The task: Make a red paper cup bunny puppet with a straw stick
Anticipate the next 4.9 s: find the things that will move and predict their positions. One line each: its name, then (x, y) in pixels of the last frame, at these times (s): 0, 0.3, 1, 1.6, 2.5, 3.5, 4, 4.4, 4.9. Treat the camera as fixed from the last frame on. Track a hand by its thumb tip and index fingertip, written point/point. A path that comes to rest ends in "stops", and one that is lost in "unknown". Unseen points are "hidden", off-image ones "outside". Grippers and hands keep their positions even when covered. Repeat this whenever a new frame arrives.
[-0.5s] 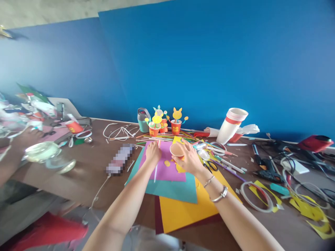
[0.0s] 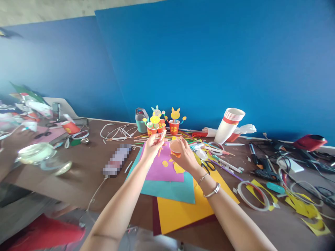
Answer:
bunch of colored straws: (161, 142) (175, 146) (192, 152) (194, 150) (185, 145) (186, 137) (183, 138) (181, 137) (180, 134)
roll of clear tape: (197, 146) hidden hidden hidden hidden (192, 136) stops
left hand: (164, 140)/(164, 135) (184, 142)/(183, 137) (196, 142)/(201, 143) (199, 144)/(202, 145) (189, 140)/(190, 138) (192, 136)/(191, 133) (189, 138)/(191, 136) (190, 139)/(190, 137) (189, 136)/(187, 130)
right hand: (172, 153)/(175, 137) (187, 138)/(178, 134) (194, 133)/(187, 133) (196, 132)/(187, 133) unknown

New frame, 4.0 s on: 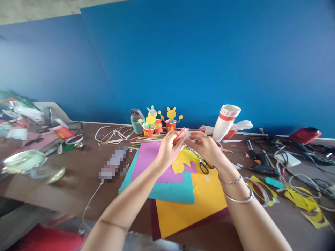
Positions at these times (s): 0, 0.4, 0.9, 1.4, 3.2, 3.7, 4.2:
roll of clear tape: (186, 137) (186, 138) (187, 137) (188, 139) (193, 141) (191, 144) (192, 145)
left hand: (185, 137)/(187, 135) (187, 138)/(186, 136) (185, 136)/(184, 129) (187, 137)/(187, 132) (192, 143)/(189, 139) (195, 145)/(193, 142) (194, 146)/(193, 144)
right hand: (185, 140)/(185, 143) (185, 145)/(185, 144) (193, 141)/(186, 140) (193, 138)/(192, 143) (192, 143)/(184, 148) (195, 144)/(191, 156) (197, 144)/(191, 158)

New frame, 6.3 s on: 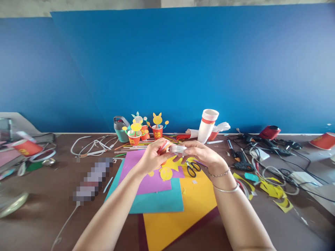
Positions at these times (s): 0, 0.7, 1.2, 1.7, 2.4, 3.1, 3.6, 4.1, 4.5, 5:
right hand: (182, 151)/(176, 154) (183, 158)/(175, 161) (186, 157)/(179, 165) (183, 156)/(178, 163) (183, 153)/(179, 159) (181, 151)/(177, 159) (182, 151)/(178, 160) (180, 150)/(177, 156) (182, 151)/(175, 153) (180, 151)/(177, 155)

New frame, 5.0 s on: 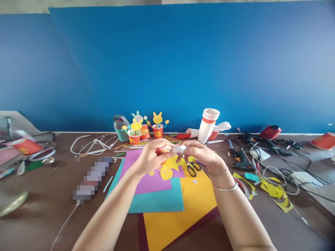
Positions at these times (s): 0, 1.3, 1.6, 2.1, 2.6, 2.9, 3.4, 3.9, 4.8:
left hand: (175, 153)/(174, 150) (174, 152)/(175, 150) (173, 154)/(180, 149) (174, 154)/(173, 153) (176, 155)/(176, 154) (175, 157)/(179, 156) (176, 151)/(179, 151) (176, 149)/(178, 152) (174, 149)/(175, 146)
right hand: (181, 151)/(178, 154) (188, 153)/(182, 158) (180, 152)/(176, 159) (183, 157)/(175, 161) (183, 154)/(178, 155) (185, 154)/(180, 153) (182, 144)/(178, 145) (180, 144)/(178, 147) (181, 135)/(170, 137)

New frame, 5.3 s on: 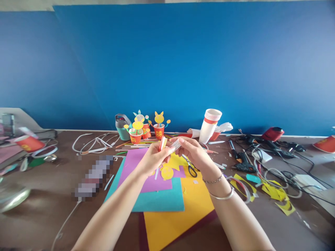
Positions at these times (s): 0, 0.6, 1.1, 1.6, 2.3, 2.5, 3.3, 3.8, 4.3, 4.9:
left hand: (175, 147)/(174, 154) (176, 149)/(180, 152) (175, 149)/(180, 152) (176, 148)/(174, 157) (175, 148)/(172, 159) (174, 149)/(171, 159) (175, 148)/(174, 157) (174, 146)/(173, 156) (173, 148)/(175, 154) (173, 150)/(173, 157)

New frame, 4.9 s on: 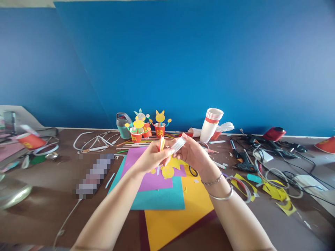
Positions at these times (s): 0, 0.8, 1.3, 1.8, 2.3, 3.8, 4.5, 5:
left hand: (175, 149)/(175, 156) (175, 149)/(178, 154) (175, 149)/(177, 155) (176, 149)/(174, 155) (174, 149)/(170, 161) (174, 155)/(172, 165) (179, 150)/(177, 160) (179, 150)/(179, 157)
right hand: (181, 132)/(173, 144) (180, 133)/(172, 145) (180, 133)/(171, 146) (178, 141)/(176, 142) (183, 139)/(174, 139) (183, 138)/(176, 143) (186, 130)/(177, 141) (183, 136)/(175, 140)

